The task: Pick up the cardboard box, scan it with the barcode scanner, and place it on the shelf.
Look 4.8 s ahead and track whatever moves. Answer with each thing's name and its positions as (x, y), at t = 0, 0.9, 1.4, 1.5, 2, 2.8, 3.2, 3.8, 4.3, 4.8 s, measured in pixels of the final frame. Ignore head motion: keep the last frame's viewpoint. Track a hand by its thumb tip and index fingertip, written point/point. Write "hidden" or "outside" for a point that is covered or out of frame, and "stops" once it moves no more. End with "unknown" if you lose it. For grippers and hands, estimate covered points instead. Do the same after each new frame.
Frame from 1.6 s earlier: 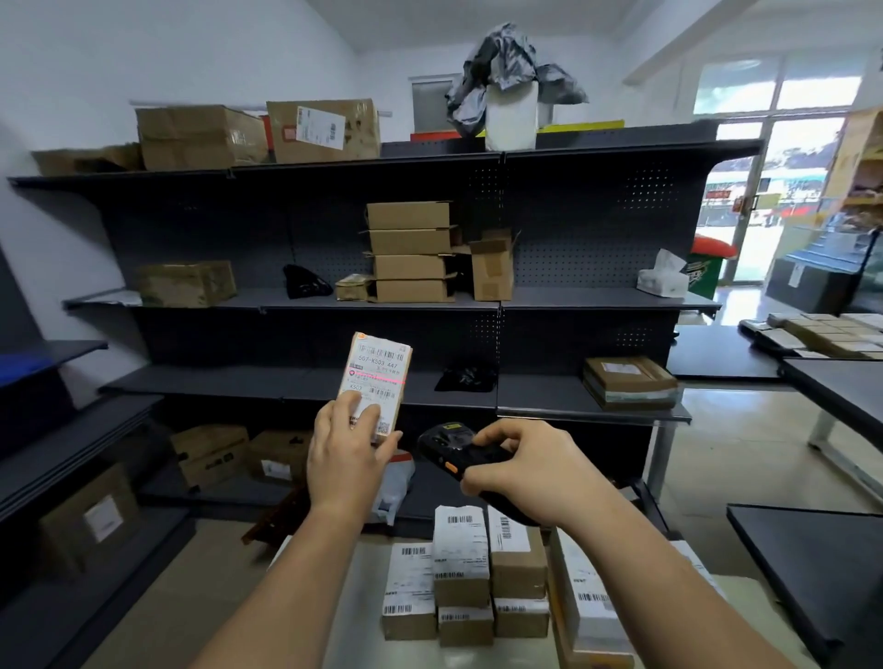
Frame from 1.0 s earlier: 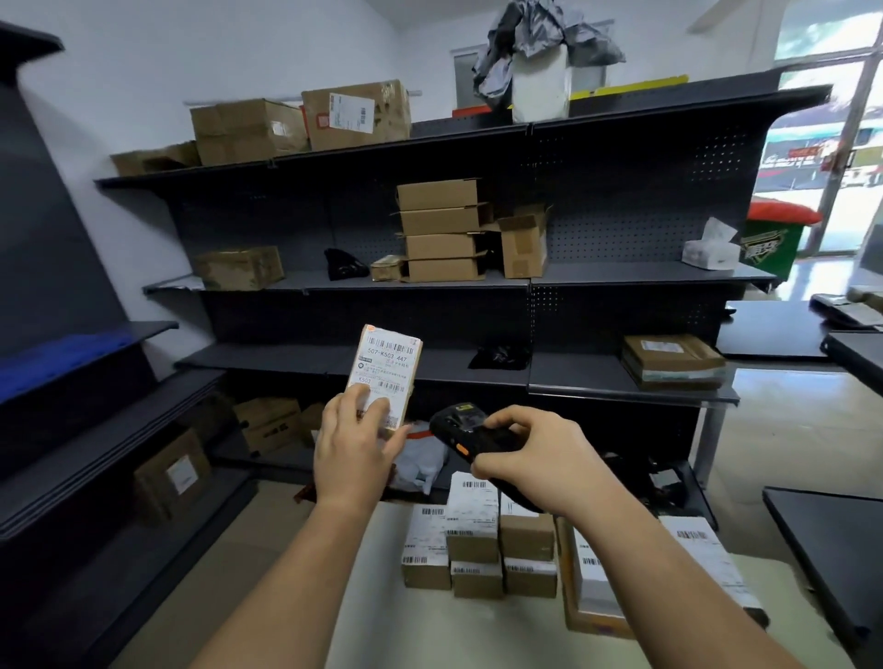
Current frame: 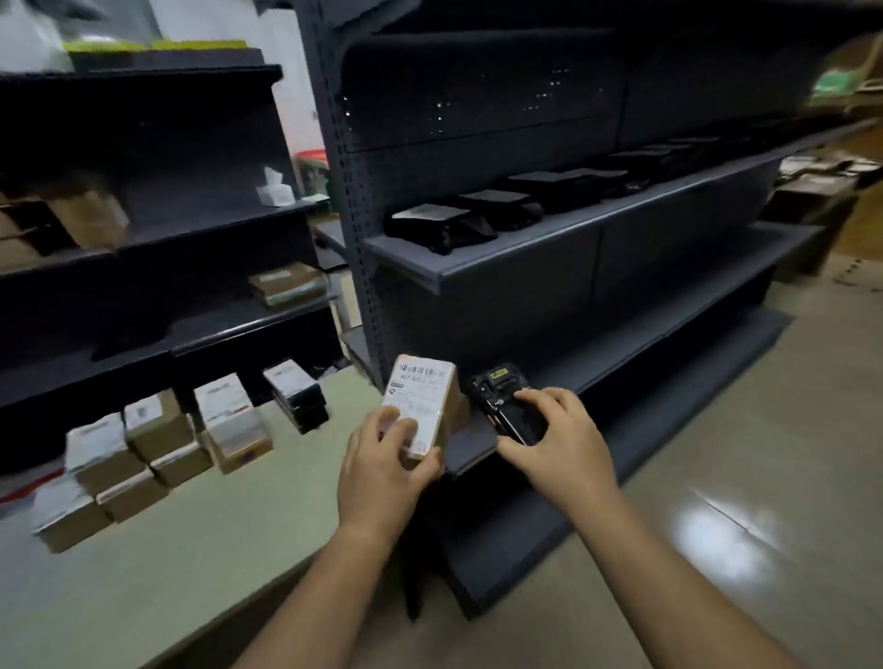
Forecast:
black handheld barcode scanner: (506, 404) (620, 359) (576, 352) (571, 354) (550, 358) (574, 347) (615, 378) (443, 453) (215, 467) (150, 416)
small cardboard box with printed label: (422, 406) (549, 376) (516, 375) (510, 378) (492, 387) (486, 379) stops
left hand: (434, 455)/(413, 433) (577, 383)/(556, 376) (547, 372)/(532, 375) (541, 373)/(527, 377) (522, 386)/(509, 387) (542, 360)/(521, 367) (575, 402)/(543, 394) (415, 531)/(359, 542) (139, 555)/(95, 556) (91, 464)/(68, 457)
right hand: (499, 441)/(512, 394) (622, 378)/(622, 354) (586, 364)/(576, 349) (580, 365)/(569, 350) (559, 369)/(550, 355) (585, 361)/(573, 344) (630, 398)/(610, 372) (466, 483)/(437, 445) (230, 493)/(212, 453) (154, 437)/(153, 408)

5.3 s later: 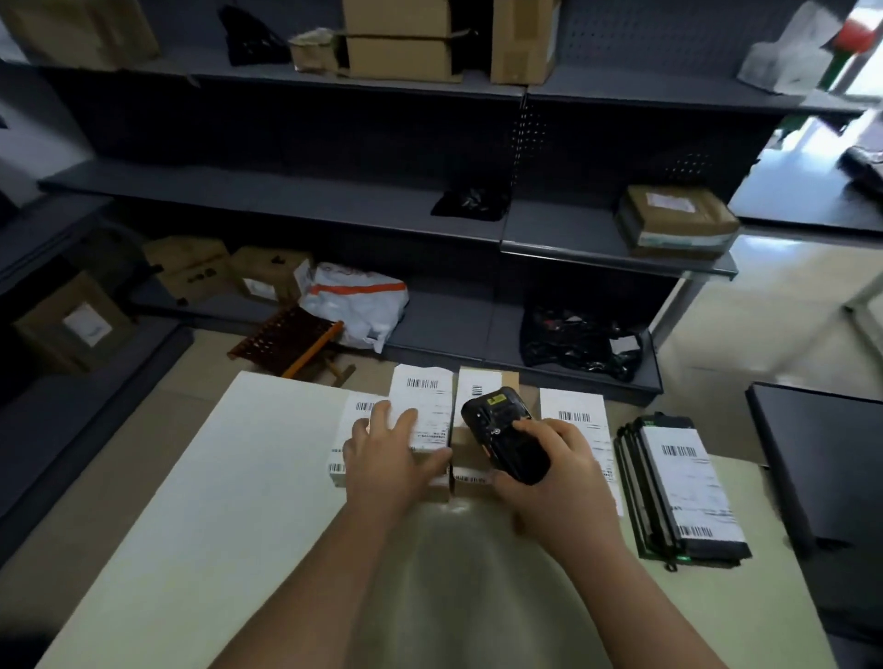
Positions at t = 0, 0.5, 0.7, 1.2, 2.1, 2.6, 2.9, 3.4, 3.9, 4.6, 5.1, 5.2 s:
black handheld barcode scanner: (506, 435) (486, 407) (495, 353) (604, 403) (449, 443) outside hidden hidden hidden hidden outside outside
cardboard box with overhanging white label: (421, 410) (402, 364) (384, 282) (365, 225) (280, 153) (482, 412) outside hidden hidden hidden outside outside
left hand: (447, 443)/(413, 407) (419, 418)/(394, 374) (405, 351)/(372, 296) (413, 346)/(356, 275) (321, 297)/(257, 221) (484, 601)/(440, 450) outside unknown
right hand: (494, 475)/(515, 421) (468, 446)/(496, 394) (471, 407)/(504, 334) (574, 503)/(617, 339) (435, 587)/(473, 373) outside unknown

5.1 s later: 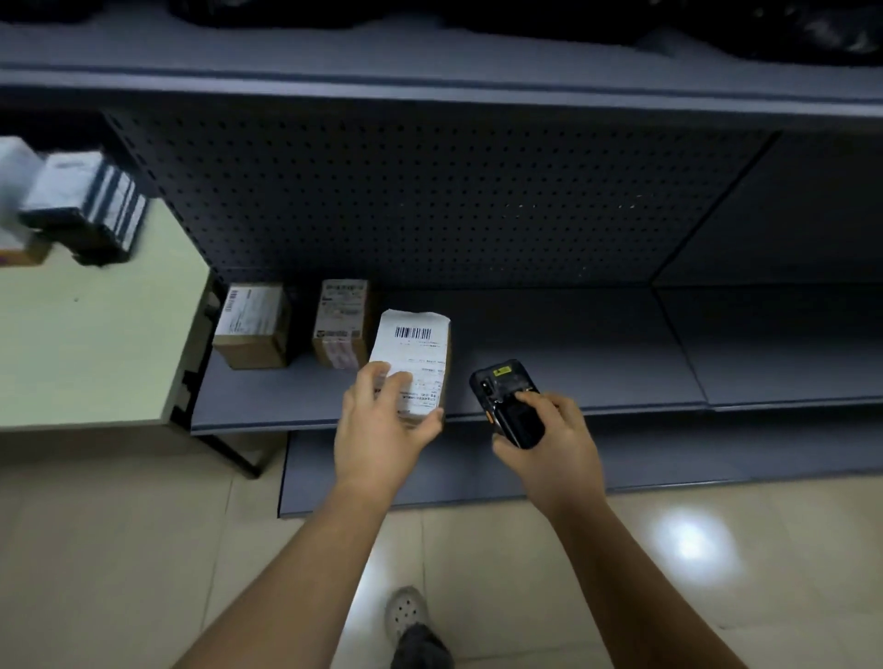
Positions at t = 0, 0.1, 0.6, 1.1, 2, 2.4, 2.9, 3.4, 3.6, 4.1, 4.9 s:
black handheld barcode scanner: (508, 403) (508, 395) (519, 369) (525, 363) (388, 481) outside outside outside outside outside outside
cardboard box with overhanging white label: (411, 364) (416, 355) (430, 340) (426, 320) stops
left hand: (434, 415)/(406, 383) (441, 401)/(414, 372) (459, 369)/(433, 351) (456, 351)/(428, 331) (198, 536)/(162, 450) outside unknown
right hand: (498, 440)/(520, 395) (499, 430)/(519, 388) (517, 397)/(525, 360) (523, 391)/(531, 357) (377, 565)/(397, 460) outside outside outside outside outside outside

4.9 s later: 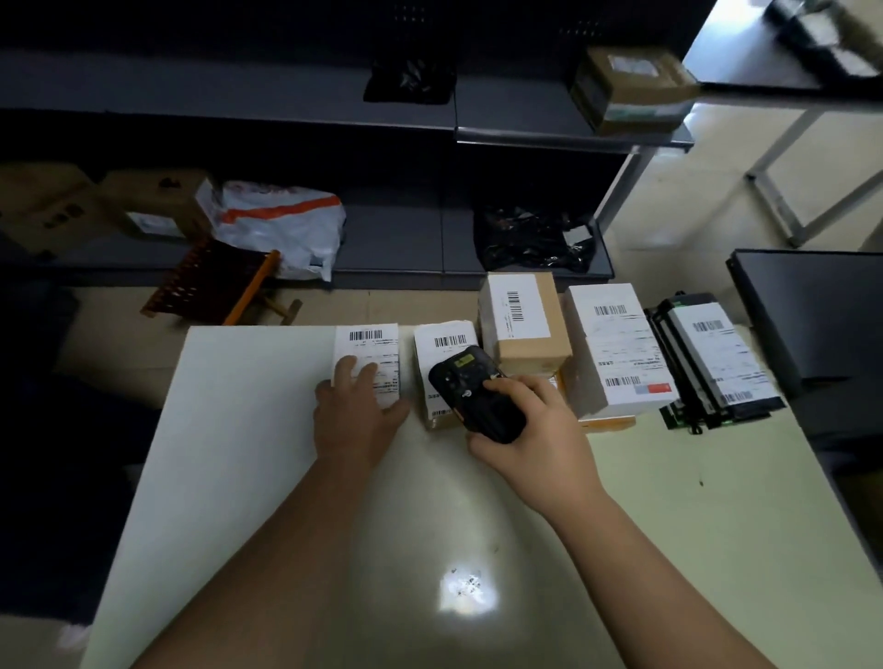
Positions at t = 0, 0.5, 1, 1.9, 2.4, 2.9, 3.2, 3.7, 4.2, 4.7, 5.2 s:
black handheld barcode scanner: (477, 395) (635, 231) outside outside outside hidden hidden hidden hidden outside outside
cardboard box with full white label: (367, 366) (370, 121) (393, 41) outside (546, 252) outside hidden hidden outside outside outside
left hand: (404, 398)/(372, 365) (446, 226)/(388, 137) (481, 216)/(421, 102) (479, 103)/outside (593, 387)/(543, 265) outside unknown
right hand: (471, 441)/(483, 383) (622, 310)/(641, 195) outside outside (843, 466)/outside unknown

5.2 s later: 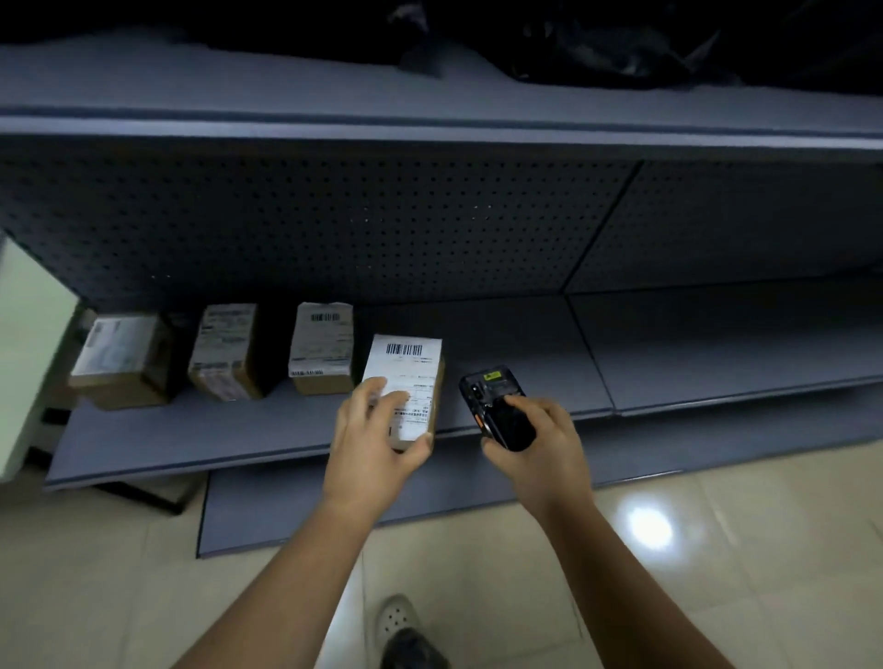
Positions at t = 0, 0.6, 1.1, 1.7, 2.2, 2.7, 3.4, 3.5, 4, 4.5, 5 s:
black handheld barcode scanner: (498, 408) (516, 381) (521, 382) (532, 422) outside hidden outside outside outside outside outside
cardboard box with full white label: (404, 389) (417, 368) (408, 342) stops
left hand: (429, 437)/(408, 400) (448, 400)/(427, 378) (438, 370)/(412, 349) (431, 456)/(384, 401) outside unknown
right hand: (488, 441)/(507, 397) (514, 408)/(522, 374) (518, 408)/(525, 374) (529, 477)/(533, 403) outside unknown

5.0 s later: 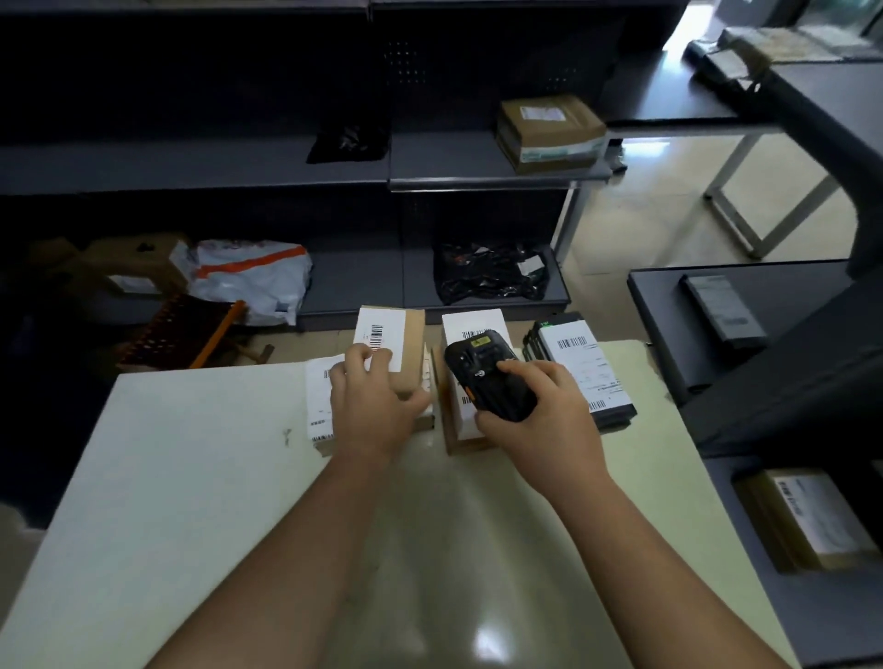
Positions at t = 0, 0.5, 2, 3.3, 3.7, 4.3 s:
black handheld barcode scanner: (490, 377) (493, 263) (446, 294) hidden hidden outside
brown box with narrow barcode label: (389, 349) (297, 175) (226, 177) hidden outside outside
left hand: (416, 389)/(388, 357) (349, 283)/(289, 231) (252, 322)/(192, 255) unknown
right hand: (481, 414)/(498, 362) (486, 335)/(500, 221) (455, 388)/(442, 241) unknown

